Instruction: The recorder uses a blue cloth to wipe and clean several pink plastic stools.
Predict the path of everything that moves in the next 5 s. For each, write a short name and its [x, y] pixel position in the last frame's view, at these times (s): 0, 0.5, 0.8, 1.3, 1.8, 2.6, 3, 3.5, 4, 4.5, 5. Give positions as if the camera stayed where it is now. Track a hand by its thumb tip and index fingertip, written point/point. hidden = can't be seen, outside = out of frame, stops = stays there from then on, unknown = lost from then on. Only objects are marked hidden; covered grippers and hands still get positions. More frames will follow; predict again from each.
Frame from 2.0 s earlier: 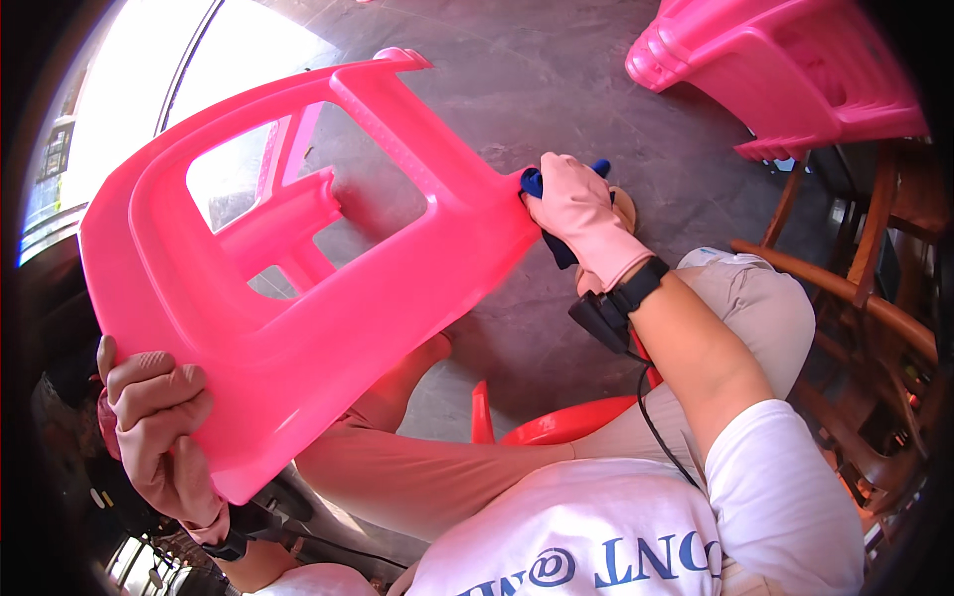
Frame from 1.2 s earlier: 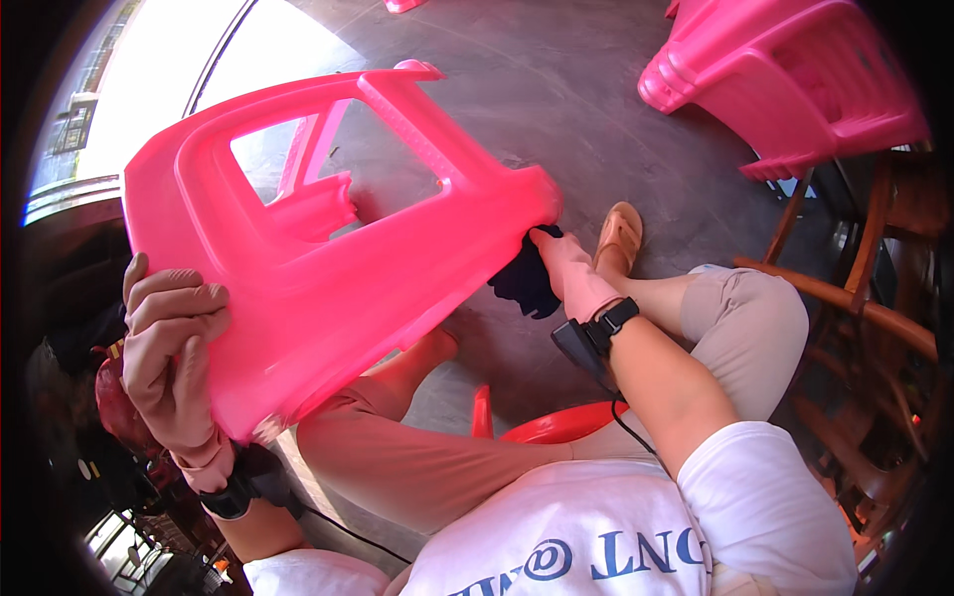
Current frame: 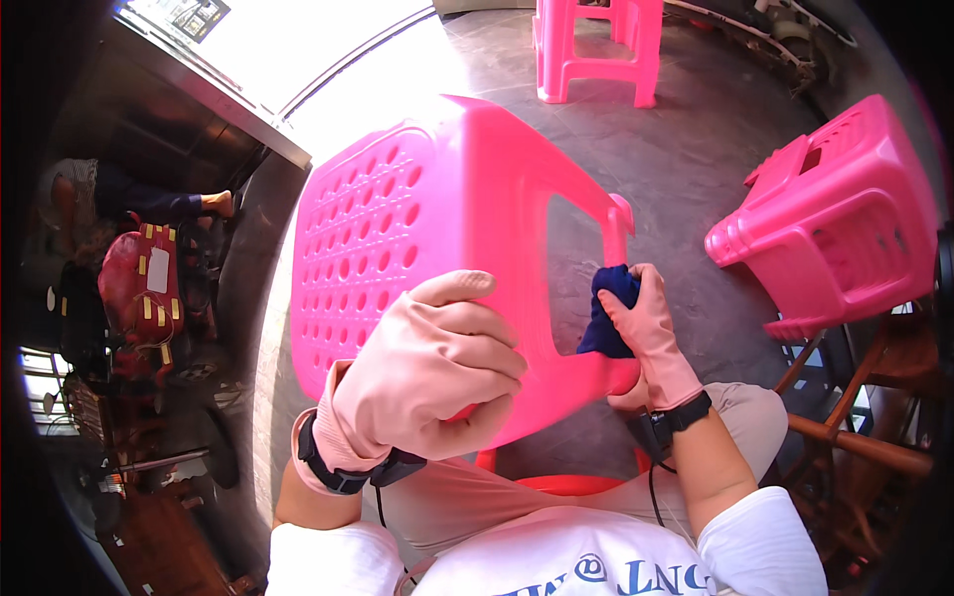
pink plastic stool: [455, 261] [522, 251] [494, 242] [547, 245] [543, 249] [557, 256] [571, 274] [574, 292] hidden hidden [837, 33]
pink plastic stool: hidden hidden hidden hidden hidden hidden hidden [577, 320] [602, 301] [678, 242] [678, 242]
blue cloth: [610, 310] [657, 290] [665, 204] [656, 210] [698, 187] [761, 314] [736, 314] [735, 326] [835, 263] hidden [432, 232]
left hand: [490, 384]/[507, 394] [610, 366]/[595, 372] [635, 319]/[620, 321] [700, 328]/[692, 330] [689, 353]/[682, 345] [441, 289]/[457, 291] [447, 288]/[457, 308] [437, 289]/[453, 313] unknown
right hand: [602, 292]/[631, 271] [639, 283]/[674, 238] [661, 149]/[664, 148] [640, 219]/[634, 156] [675, 172]/[683, 134] [730, 261]/[715, 251] [699, 249]/[679, 267] [685, 256]/[673, 273] unknown

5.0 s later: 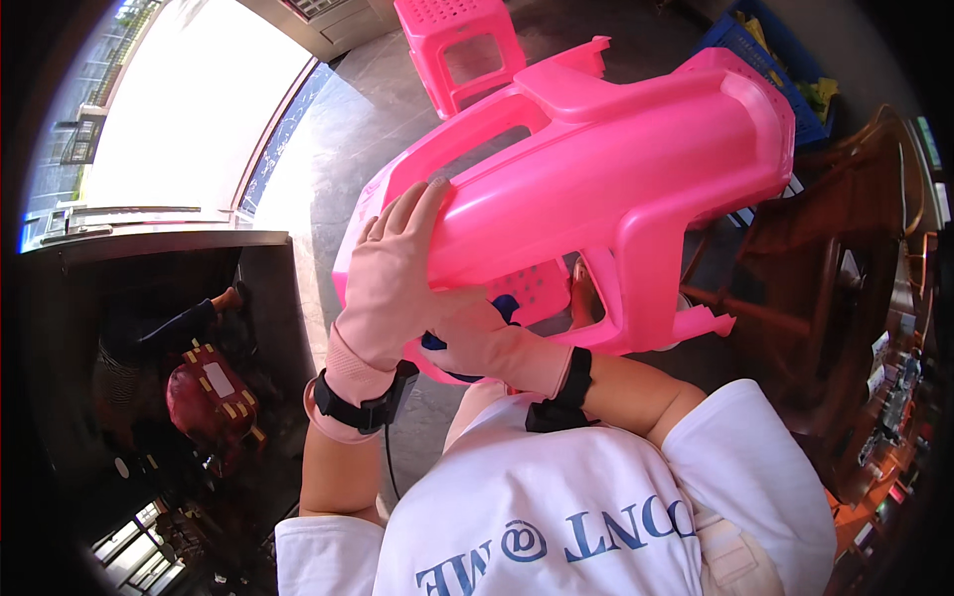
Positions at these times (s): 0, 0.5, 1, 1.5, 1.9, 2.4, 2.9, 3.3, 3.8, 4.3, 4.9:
pink plastic stool: [566, 216] [541, 203] [484, 261] [482, 266] [496, 267] [475, 257] [465, 256] [507, 202] [457, 223] [432, 239] [418, 261]
blue cloth: [470, 335] [682, 326] [735, 174] [542, 261] [587, 213] [641, 157] [513, 229] hidden hidden hidden [534, 334]
left hand: [472, 289]/[447, 183] [417, 272]/[392, 170] [356, 338]/[324, 259] [391, 376]/[341, 303] [405, 383]/[349, 309] [383, 375]/[326, 311] [388, 376]/[330, 312] [399, 348]/[347, 281] [405, 341]/[348, 268] [413, 332]/[347, 259] [408, 346]/[345, 282]
right hand: [423, 344]/[413, 323] [700, 310]/[672, 290] [734, 115]/[714, 128] [527, 280]/[498, 259] [614, 209]/[605, 204] [623, 152]/[619, 146] [513, 275]/[501, 270] [576, 185]/[561, 175] [611, 221]/[594, 215] [490, 310]/[470, 313] [526, 317]/[517, 313]

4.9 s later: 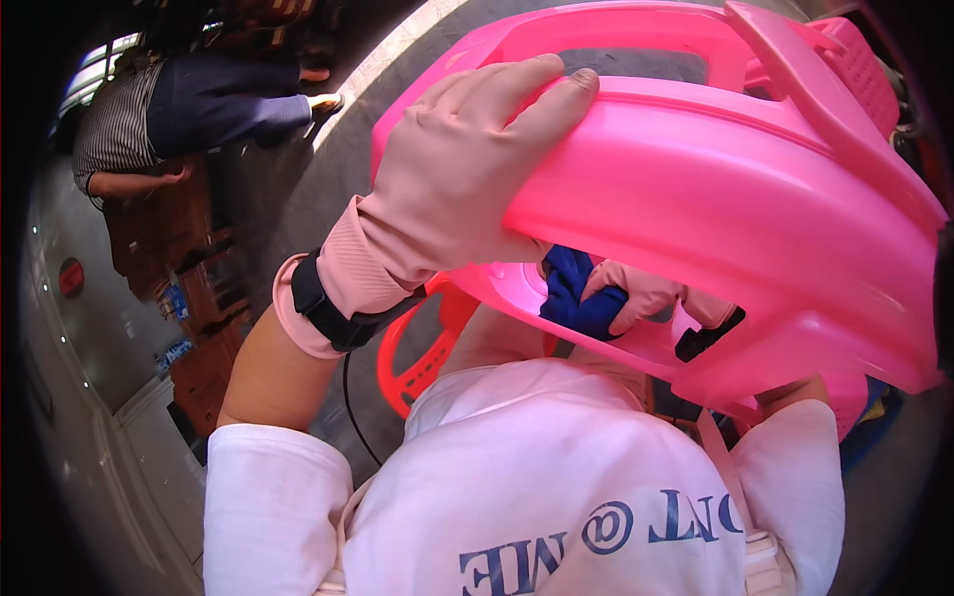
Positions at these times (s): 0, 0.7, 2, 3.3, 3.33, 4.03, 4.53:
pink plastic stool: [678, 209] [701, 265] [754, 252] [627, 141] [625, 140] [603, 142] [603, 152]
blue cloth: [578, 294] hidden hidden [688, 176] [689, 177] [697, 168] [749, 183]
left hand: [530, 207]/[601, 87] [577, 216]/[700, 119] [497, 153]/[550, 20] [484, 231]/[529, 182] [486, 231]/[531, 180] [470, 256]/[496, 223] [473, 252]/[499, 213]
right hand: [595, 280]/[592, 262] [738, 325]/[738, 309] [882, 340]/[882, 317] [659, 195]/[680, 158] [658, 199]/[677, 163] [701, 179]/[713, 149] [712, 190]/[740, 168]

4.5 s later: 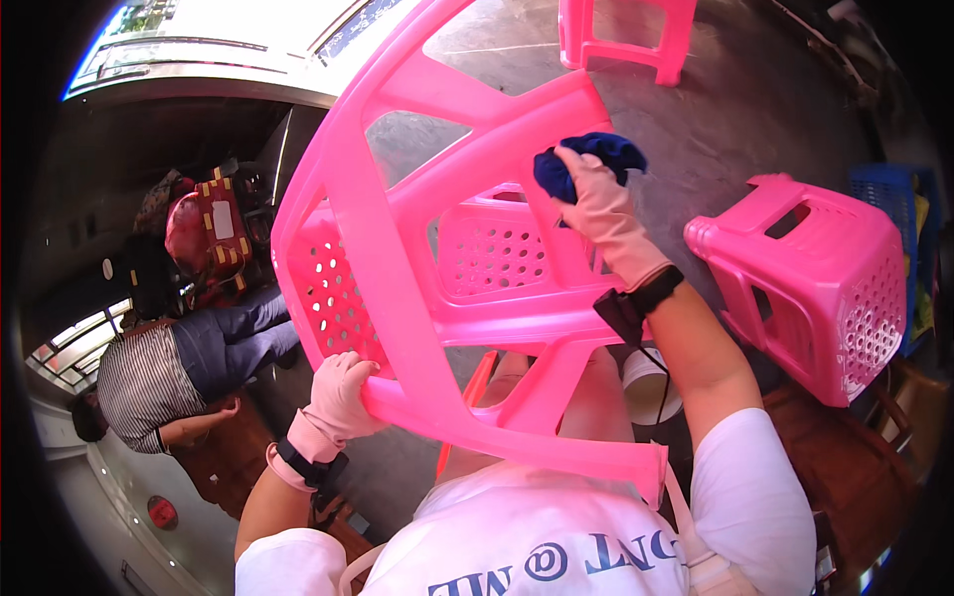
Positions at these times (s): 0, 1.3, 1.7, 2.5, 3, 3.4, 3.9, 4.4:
pink plastic stool: [432, 268] [430, 279] [428, 280] [433, 278] [410, 245] [416, 242] [427, 251] [445, 267]
blue cloth: [584, 164] [581, 276] [576, 269] [600, 291] [601, 263] [540, 276] [661, 257] [456, 303]
left hand: [389, 403]/[377, 371] [391, 399]/[375, 369] [387, 395]/[374, 367] [383, 404]/[374, 377] [412, 391]/[388, 354] [415, 391]/[391, 352] stops
right hand: [560, 204]/[563, 162] [562, 299]/[563, 253] [567, 306]/[562, 273] [602, 295]/[599, 278] [591, 290]/[576, 260] [532, 291]/[530, 257] [676, 266]/[678, 245] [571, 341]/[570, 285]

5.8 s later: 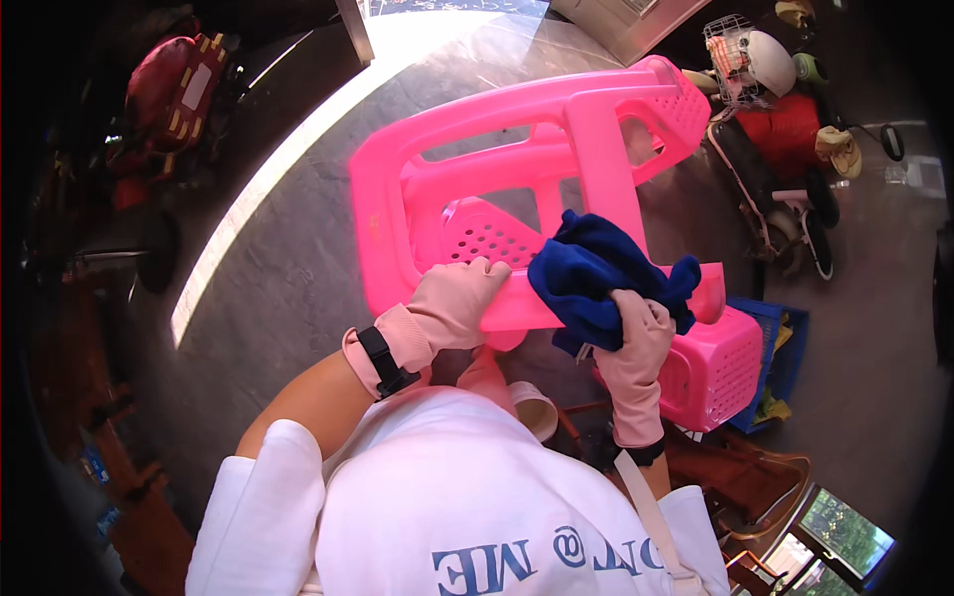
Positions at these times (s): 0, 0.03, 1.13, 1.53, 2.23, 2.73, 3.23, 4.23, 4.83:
pink plastic stool: [514, 209] [517, 207] [501, 215] [504, 223] [563, 260] [552, 244] [519, 252] [502, 243] [499, 244]
blue cloth: [604, 280] [617, 282] [576, 151] [606, 161] [649, 329] [567, 387] [610, 375] [570, 230] [555, 225]
left hand: [476, 327]/[489, 273] [479, 327]/[491, 274] [496, 331]/[510, 282] [498, 317]/[499, 268] [501, 274]/[487, 185] [454, 324]/[465, 249] [425, 349]/[435, 287] [455, 338]/[434, 320] [462, 340]/[434, 320]
right hand: [595, 324]/[611, 289] [603, 325]/[622, 290] [577, 178]/[633, 123] [611, 194]/[639, 171] [638, 348]/[661, 329] [585, 383]/[601, 356] [600, 402]/[621, 379] [562, 245]/[552, 222] [556, 252]/[554, 218]

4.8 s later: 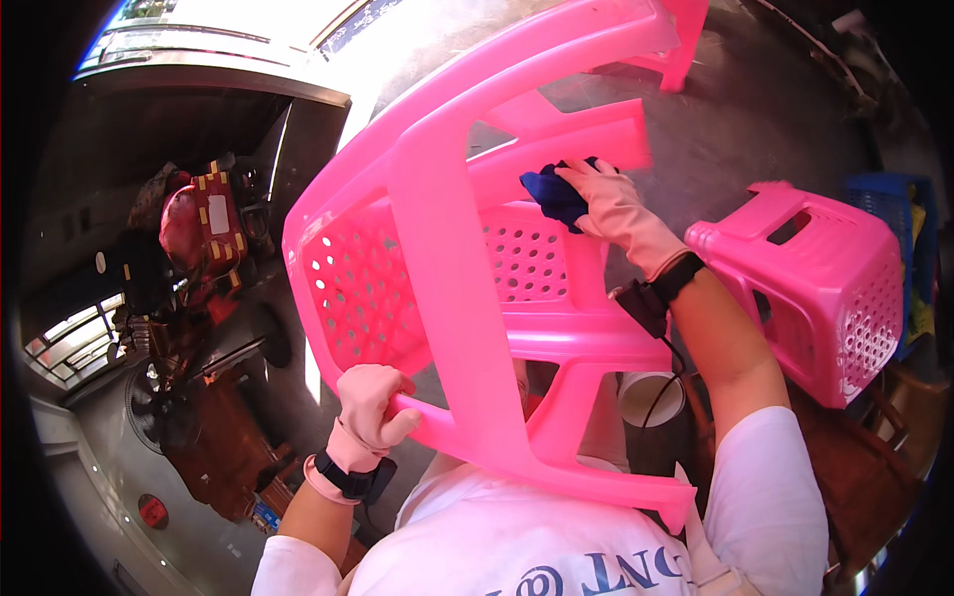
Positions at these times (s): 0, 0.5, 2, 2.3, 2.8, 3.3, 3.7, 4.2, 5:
pink plastic stool: [455, 276] [455, 280] [464, 294] [458, 302] [452, 306] [454, 307] [456, 309] [457, 306] [464, 296]
blue cloth: [560, 191] [571, 285] [601, 344] [656, 335] [589, 333] [581, 326] [652, 324] [601, 324] [527, 332]
right hand: [577, 224]/[556, 182] [596, 299]/[574, 277] [609, 380]/[621, 358] [656, 355]/[662, 332] [598, 368]/[596, 347] [579, 368]/[574, 351] [662, 357]/[661, 333] [578, 373]/[575, 356] [576, 366]/[572, 350]

